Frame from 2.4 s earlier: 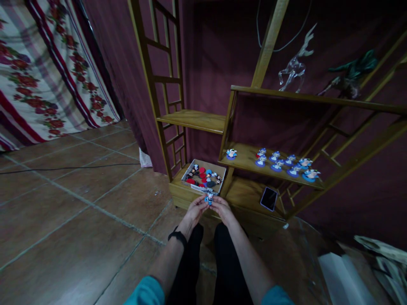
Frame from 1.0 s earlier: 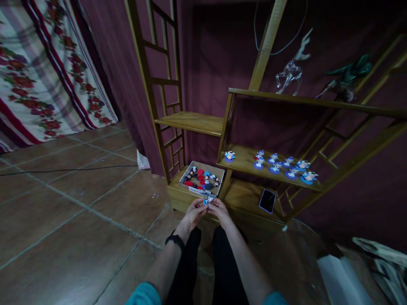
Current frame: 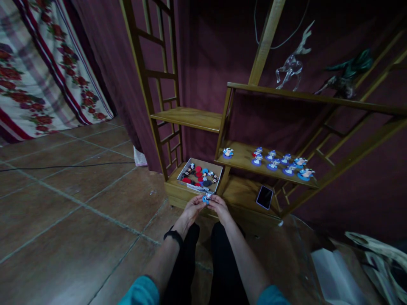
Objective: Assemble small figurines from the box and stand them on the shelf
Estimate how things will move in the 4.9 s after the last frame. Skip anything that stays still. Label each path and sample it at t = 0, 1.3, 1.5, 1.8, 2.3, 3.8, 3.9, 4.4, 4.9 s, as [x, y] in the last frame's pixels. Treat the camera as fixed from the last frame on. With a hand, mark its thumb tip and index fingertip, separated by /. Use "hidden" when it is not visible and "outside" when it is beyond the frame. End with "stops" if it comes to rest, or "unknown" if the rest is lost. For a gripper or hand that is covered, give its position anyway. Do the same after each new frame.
small white figurine on light blue base: [207, 198] [229, 180] [242, 152] [236, 142] [230, 144] stops
right hand: [209, 201]/[209, 197] [229, 182]/[229, 178] [240, 154]/[241, 151] [234, 143]/[234, 141] [229, 146]/[228, 145] [227, 146]/[227, 145] [228, 147]/[227, 146] [237, 152]/[234, 145] [227, 154]/[227, 151]

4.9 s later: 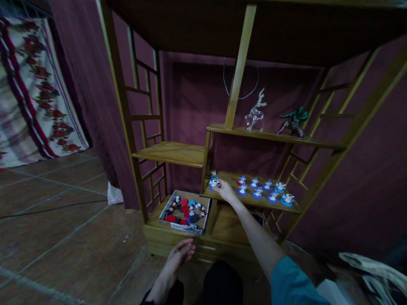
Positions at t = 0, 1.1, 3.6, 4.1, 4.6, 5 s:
white and blue duck figurine: [214, 183] [201, 245] [197, 212] [198, 212] [197, 217] [197, 235]
light blue round base: [192, 202] [192, 202] [192, 202] [191, 201] [183, 222] [184, 241]
dark blue round base: [213, 188] [198, 251] hidden hidden [181, 217] [181, 217]
left hand: [191, 244]/[192, 241] [198, 253]/[199, 243] unknown
right hand: [213, 187]/[213, 184] [199, 251]/[198, 247] [196, 213]/[197, 211] [195, 213]/[198, 210] [195, 219]/[196, 217] [196, 239]/[197, 234]

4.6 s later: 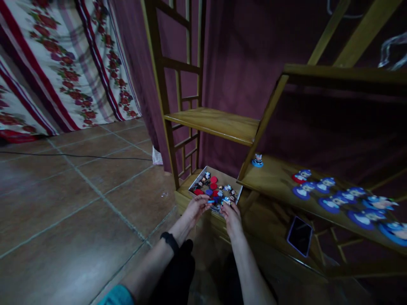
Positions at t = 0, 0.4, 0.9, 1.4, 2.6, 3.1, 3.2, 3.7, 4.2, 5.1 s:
white and blue duck figurine: [226, 201] [225, 223] [223, 228] [220, 228] [220, 226] [221, 225] [222, 226] [221, 227] [219, 228] [217, 232]
light blue round base: [211, 202] [210, 223] [214, 230] [212, 232] [213, 232] [213, 228] [213, 229] [213, 231] [211, 231] [210, 234]
left hand: [208, 201]/[208, 198] [210, 229]/[209, 215] [214, 232]/[212, 227] [212, 231]/[212, 230] [213, 228]/[213, 227] [213, 232]/[210, 227] [213, 232]/[211, 228] [213, 228]/[212, 228] stops
right hand: [225, 204]/[226, 201] [224, 227]/[225, 221] [221, 233]/[222, 224] [219, 234]/[220, 224] [220, 231]/[223, 222] [220, 230]/[222, 223] [220, 230]/[223, 223] [219, 232]/[222, 224] [218, 232]/[220, 223] [217, 235]/[218, 228]

